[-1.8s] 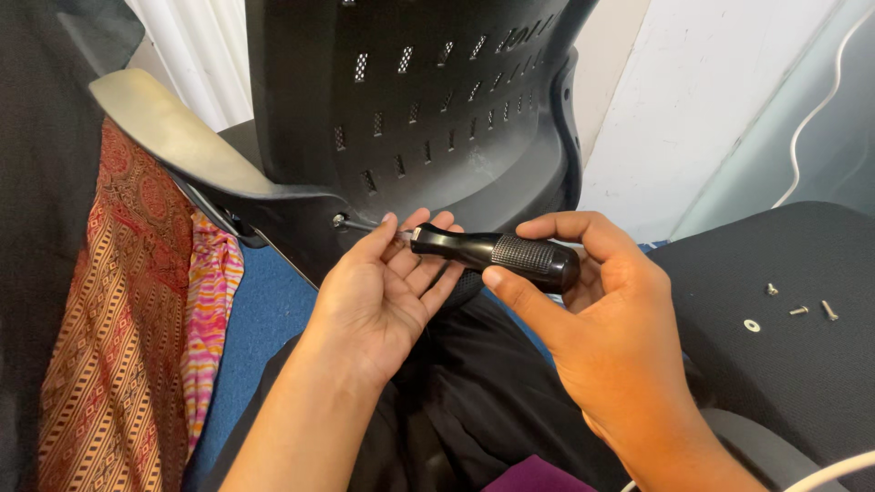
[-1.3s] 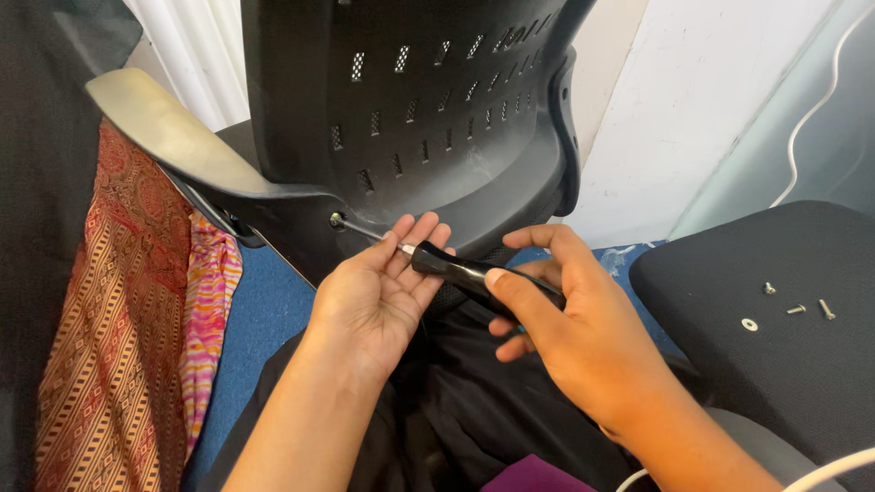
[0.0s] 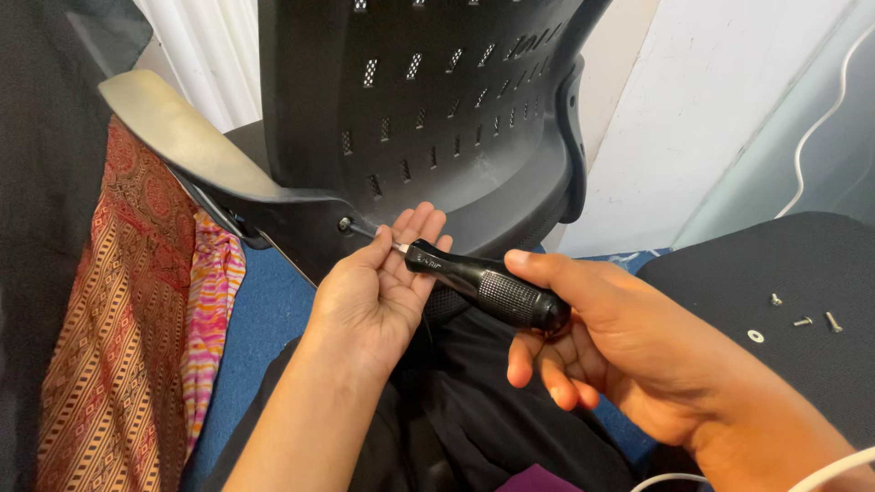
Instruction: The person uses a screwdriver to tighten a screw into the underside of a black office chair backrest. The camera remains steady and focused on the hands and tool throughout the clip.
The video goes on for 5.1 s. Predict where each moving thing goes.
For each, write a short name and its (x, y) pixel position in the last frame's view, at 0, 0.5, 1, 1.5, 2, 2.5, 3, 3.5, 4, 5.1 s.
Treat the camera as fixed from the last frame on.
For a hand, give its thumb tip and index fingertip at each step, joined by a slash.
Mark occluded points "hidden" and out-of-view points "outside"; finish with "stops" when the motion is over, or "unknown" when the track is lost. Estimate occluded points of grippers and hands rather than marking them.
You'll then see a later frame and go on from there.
black-handled screwdriver: (465, 277) (471, 271) (467, 274) (464, 285) (460, 288) (468, 287) (462, 293) (476, 268) (474, 261) (468, 250)
left hand: (377, 232)/(412, 217) (399, 227)/(421, 231) (390, 232)/(425, 214) (395, 227)/(434, 225) (388, 234)/(424, 215) (397, 232)/(434, 227) (383, 234)/(426, 219) (401, 232)/(437, 225) (394, 229)/(433, 219) (393, 222)/(419, 215)
right hand: (525, 252)/(515, 314) (498, 316)/(505, 279) (541, 261)/(518, 308) (500, 329)/(521, 293) (513, 299)/(501, 340) (481, 342)/(502, 282) (536, 296)/(487, 349) (515, 307)/(525, 264) (533, 276)/(528, 271) (524, 305)/(510, 244)

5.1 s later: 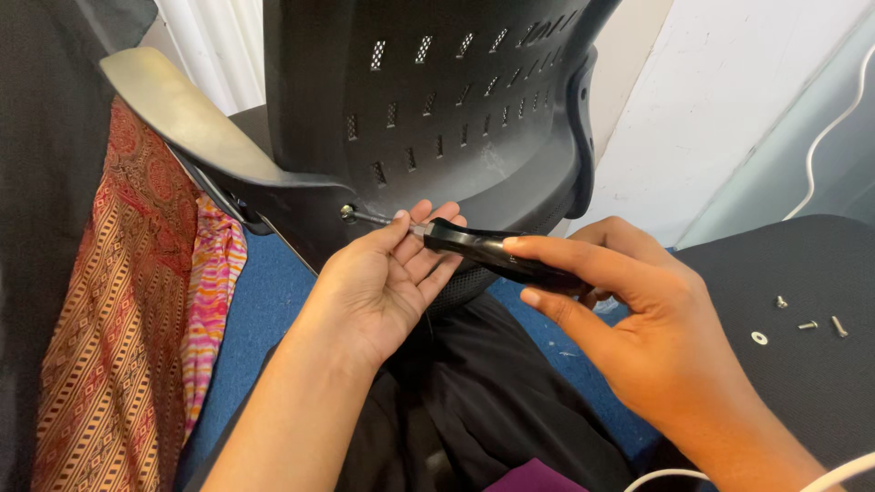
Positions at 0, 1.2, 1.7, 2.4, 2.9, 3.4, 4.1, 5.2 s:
black-handled screwdriver: (474, 245) (480, 245) (471, 248) (467, 264) (464, 271) (477, 258) (476, 267) (471, 264)
left hand: (399, 214)/(425, 208) (390, 217)/(417, 217) (385, 215)/(417, 210) (378, 212)/(419, 214) (372, 220)/(412, 209) (394, 224)/(418, 228) (389, 230)/(418, 228) (405, 222)/(434, 232)
right hand: (530, 302)/(518, 239) (551, 261)/(571, 221) (528, 313)/(524, 237) (531, 333)/(519, 257) (519, 315)/(522, 261) (535, 322)/(503, 281) (529, 312)/(536, 267) (515, 325)/(510, 257)

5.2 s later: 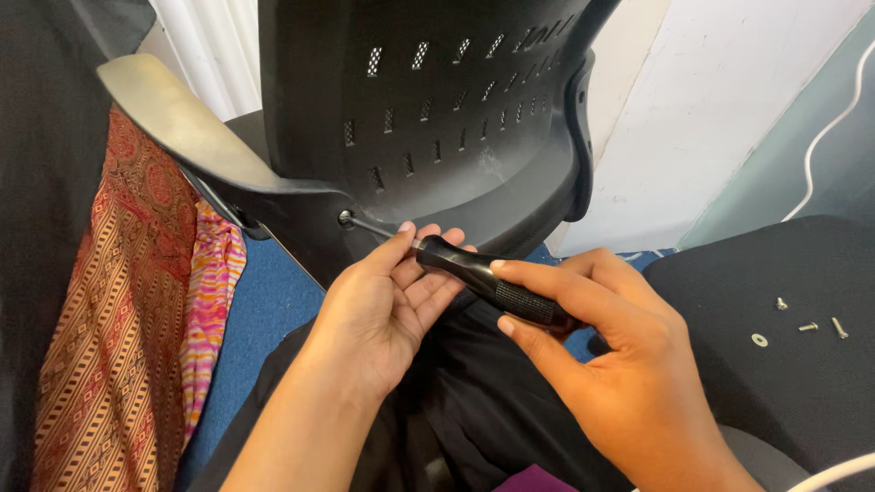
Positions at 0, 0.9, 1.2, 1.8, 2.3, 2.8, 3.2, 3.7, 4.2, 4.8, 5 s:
left hand: (401, 226)/(431, 235) (402, 221)/(421, 232) (403, 231)/(426, 235) (403, 243)/(435, 242) (418, 229)/(445, 244) (413, 244)/(437, 233) (421, 251)/(432, 245) (415, 246)/(435, 239) (416, 236)/(431, 236) (413, 240)/(438, 239) (409, 247)/(435, 240)
right hand: (511, 331)/(506, 262) (524, 311)/(537, 245) (540, 288)/(546, 276) (527, 323)/(549, 254) (540, 308)/(545, 249) (545, 281)/(546, 271) (536, 312)/(537, 262) (543, 319)/(517, 278) (534, 282)/(544, 246) (501, 319)/(535, 239) (529, 290)/(514, 314)

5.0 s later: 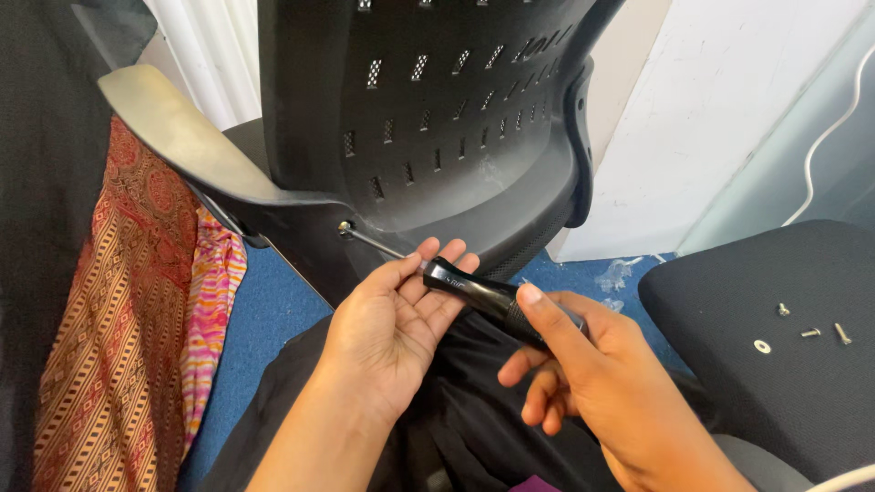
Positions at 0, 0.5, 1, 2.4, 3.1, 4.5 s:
left hand: (408, 256)/(434, 249) (415, 240)/(434, 250) (408, 248)/(430, 238) (416, 243)/(439, 250) (423, 250)/(448, 250) (426, 245)/(448, 256)
right hand: (529, 299)/(515, 322) (516, 322)/(505, 258) (548, 276)/(539, 272) (529, 326)/(532, 266) (524, 306)/(525, 276) (513, 318)/(520, 275)

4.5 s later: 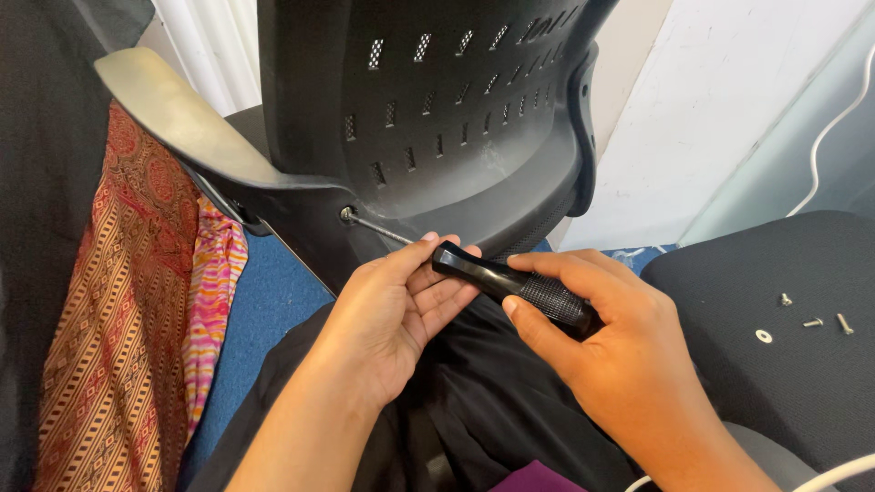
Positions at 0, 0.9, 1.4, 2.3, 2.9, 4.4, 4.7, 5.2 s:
black-handled screwdriver: (480, 275) (469, 287) (475, 288) (477, 247) (471, 235) (470, 265) (471, 257) (471, 252)
left hand: (427, 234)/(449, 245) (429, 238)/(441, 275) (429, 242)/(445, 257) (415, 217)/(436, 234) (401, 215)/(425, 200) (404, 234)/(430, 236) (411, 229)/(425, 238) (399, 230)/(427, 220)
right hand: (514, 307)/(522, 263) (520, 293)/(500, 308) (505, 338)/(531, 283) (524, 295)/(530, 229) (534, 268)/(546, 219) (523, 314)/(537, 250) (524, 314)/(515, 253) (544, 290)/(556, 252)

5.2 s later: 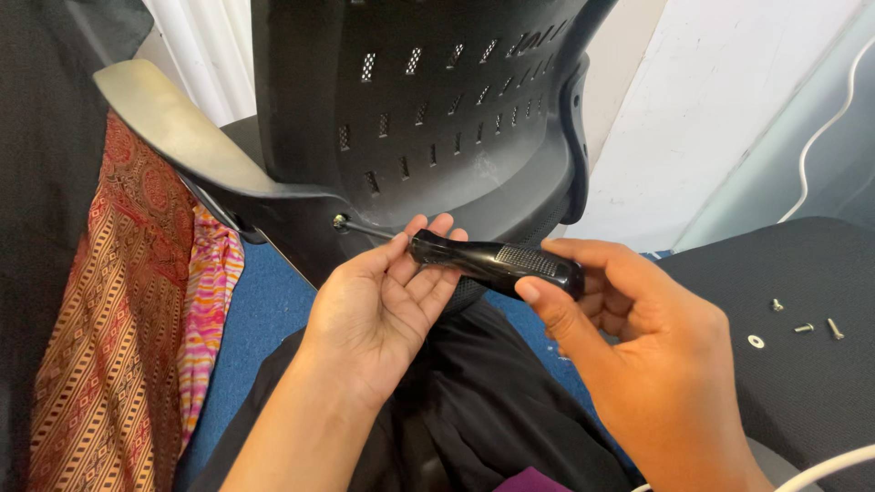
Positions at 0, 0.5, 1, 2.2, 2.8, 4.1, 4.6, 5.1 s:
black-handled screwdriver: (465, 257) (462, 249) (462, 237) (464, 294) (464, 292) (464, 278) (470, 257) (469, 254)
left hand: (393, 235)/(422, 226) (399, 227)/(423, 228) (389, 225)/(423, 229) (423, 250)/(429, 281) (423, 246)/(427, 281) (394, 236)/(428, 246) (404, 237)/(430, 233) (405, 234)/(435, 250)
right hand: (536, 294)/(547, 256) (526, 308)/(534, 248) (542, 285)/(564, 218) (538, 289)/(523, 323) (545, 288)/(524, 330) (521, 300)/(534, 287) (549, 297)/(566, 267) (545, 298)/(561, 254)

